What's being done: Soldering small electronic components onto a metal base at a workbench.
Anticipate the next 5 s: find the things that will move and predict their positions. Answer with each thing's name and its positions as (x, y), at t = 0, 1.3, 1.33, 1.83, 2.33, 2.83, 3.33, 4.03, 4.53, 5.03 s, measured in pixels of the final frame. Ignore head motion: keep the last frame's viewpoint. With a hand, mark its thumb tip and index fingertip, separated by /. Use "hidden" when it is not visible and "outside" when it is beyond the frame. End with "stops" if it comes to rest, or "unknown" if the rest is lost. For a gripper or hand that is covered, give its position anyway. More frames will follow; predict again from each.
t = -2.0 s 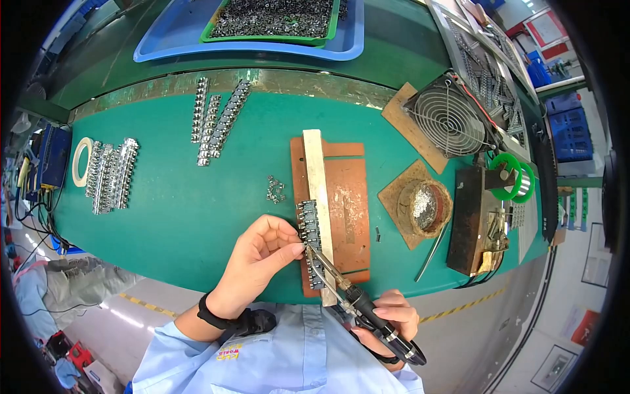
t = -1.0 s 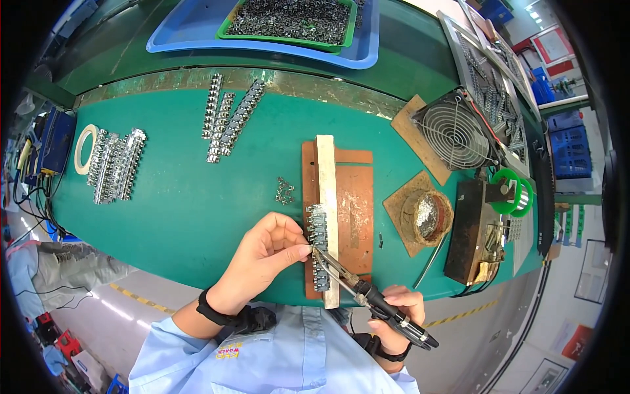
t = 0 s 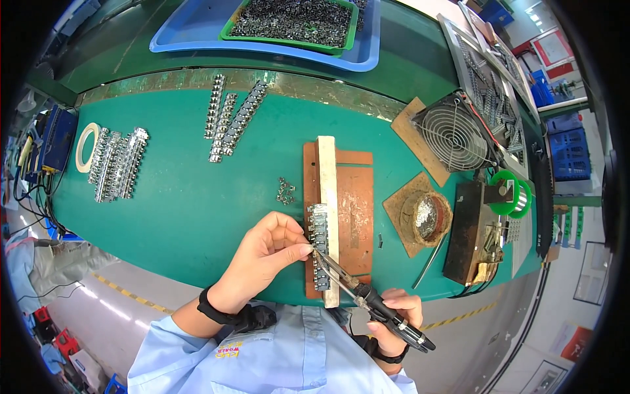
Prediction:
black soldering iron with solder feed tube: hidden (408, 292) (409, 293) (401, 298) (400, 297) (402, 293) (342, 256) (364, 254) (395, 301) (375, 316)
small metal component: hidden hidden hidden (274, 198) (278, 194) (278, 208) (304, 283) (281, 263) (302, 251) (310, 255)

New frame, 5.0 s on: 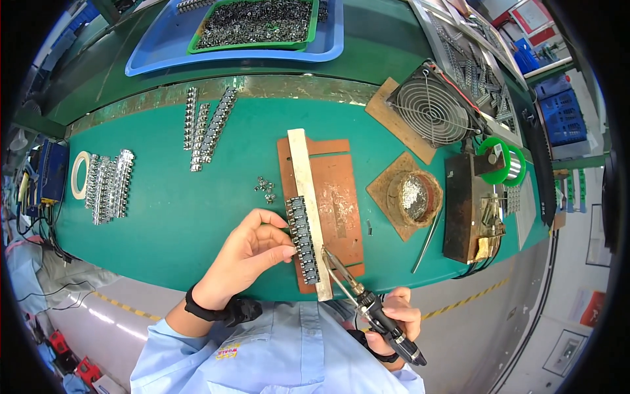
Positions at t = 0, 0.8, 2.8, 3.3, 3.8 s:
black soldering iron with solder feed tube: (372, 305) (358, 302) (363, 299) (363, 299) (370, 297)
right hand: (357, 331)/(387, 310) (348, 325)/(372, 303) (360, 320)/(374, 297) (359, 320)/(375, 297) (366, 322)/(385, 296)

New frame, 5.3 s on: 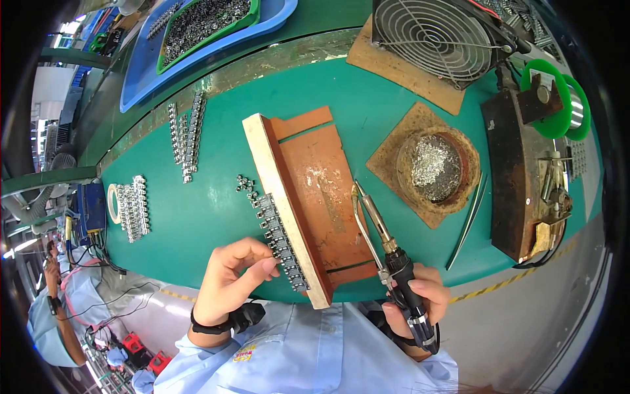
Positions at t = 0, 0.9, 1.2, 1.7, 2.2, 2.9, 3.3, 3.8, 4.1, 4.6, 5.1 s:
black soldering iron with solder feed tube: (399, 266) (397, 267) (398, 266) (391, 296) (357, 313) (355, 314) (366, 318) (380, 260) (377, 259) (376, 269) (384, 261)
left hand: (270, 262)/(272, 264) (271, 258)/(269, 264) (271, 258)/(270, 263) (276, 258)/(274, 260) (271, 260)/(272, 257) (275, 267)/(278, 255) (272, 266)/(275, 253) (272, 263)/(272, 254) (267, 259)/(264, 251) (257, 254)/(255, 249) (235, 209)/(228, 198)
right hand: (375, 307)/(412, 281) (372, 304)/(410, 282) (375, 307)/(410, 282) (376, 326)/(410, 297) (349, 341)/(370, 322) (348, 341)/(366, 323) (354, 344)/(378, 323) (368, 301)/(402, 267) (361, 294)/(392, 263) (361, 302)/(391, 274) (368, 288)/(396, 262)

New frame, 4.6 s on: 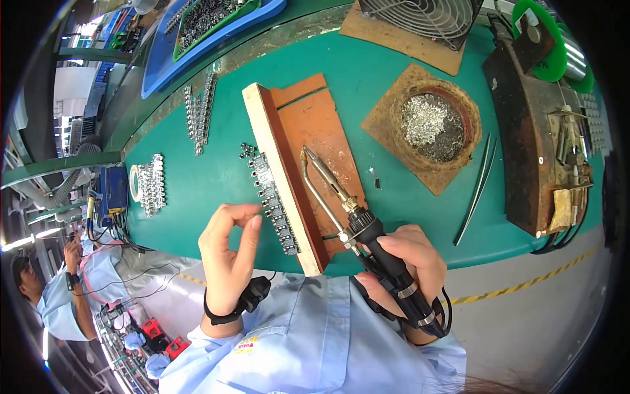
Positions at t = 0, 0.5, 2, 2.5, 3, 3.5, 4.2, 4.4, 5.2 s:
black soldering iron with solder feed tube: (370, 234) (380, 228) (406, 210) (409, 209) (404, 212) (413, 230) (406, 226) (404, 225) (401, 224)
roll of white masking tape: (135, 183) (135, 183) (121, 198) (84, 160) (117, 41) hidden hidden hidden hidden
small metal component: hidden hidden hidden hidden hidden hidden hidden (244, 169) (283, 225)
left hand: (255, 219)/(253, 213) (237, 176)/(232, 165) (141, 203)/(139, 196) (108, 161)/(107, 156) (130, 53)/(130, 46) (146, 154)/(150, 138) (244, 164)/(240, 158) (241, 178)/(240, 177) (277, 225)/(272, 210)
right hand: (355, 273)/(383, 238) (364, 259)/(392, 227) (404, 238)/(423, 210) (405, 241)/(423, 211) (395, 238)/(419, 213) (396, 246)/(419, 222) (391, 251)/(420, 225) (389, 251)/(420, 224) (382, 254)/(416, 227)

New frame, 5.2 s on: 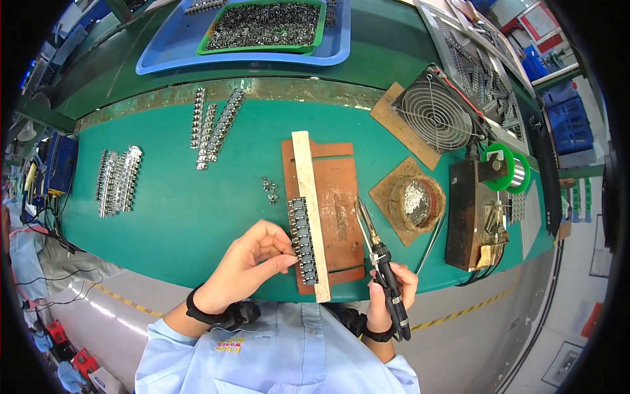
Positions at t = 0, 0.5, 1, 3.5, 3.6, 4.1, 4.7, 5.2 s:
black soldering iron with solder feed tube: (383, 264) (382, 263) (386, 271) (370, 311) (393, 301) (417, 288) (408, 282) (389, 275)
left hand: (291, 258)/(286, 245) (293, 258)/(287, 247) (293, 259)/(289, 254) (294, 258)/(290, 253) (295, 258)/(291, 252) (292, 258)/(286, 253) (254, 222)/(252, 216) (269, 208)/(269, 203)
right hand: (369, 284)/(392, 266) (368, 283)/(392, 267) (374, 297)/(395, 274) (358, 333)/(383, 308) (374, 330)/(401, 304) (402, 304)/(427, 299) (388, 298)/(414, 293) (373, 291)/(397, 284)

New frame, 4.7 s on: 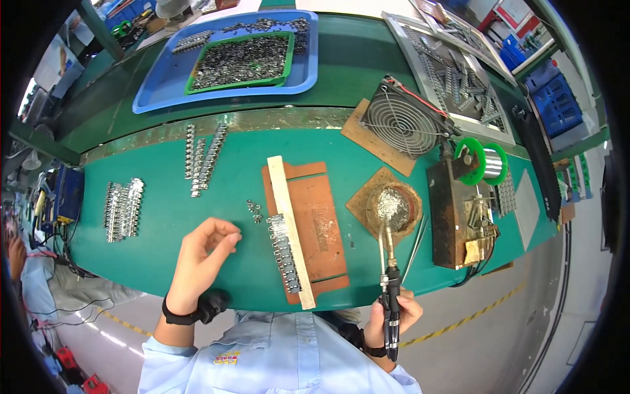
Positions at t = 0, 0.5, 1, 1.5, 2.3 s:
black soldering iron with solder feed tube: (392, 286) (374, 281) (375, 276) (381, 272) (380, 278)
left hand: (239, 241)/(237, 236) (253, 228)/(252, 223) (243, 247)/(242, 238) (261, 278)/(266, 269) (275, 280)/(276, 276)
right hand: (373, 303)/(399, 296) (359, 298)/(382, 289) (360, 291)/(383, 281) (369, 286)/(387, 276) (366, 293)/(387, 282)

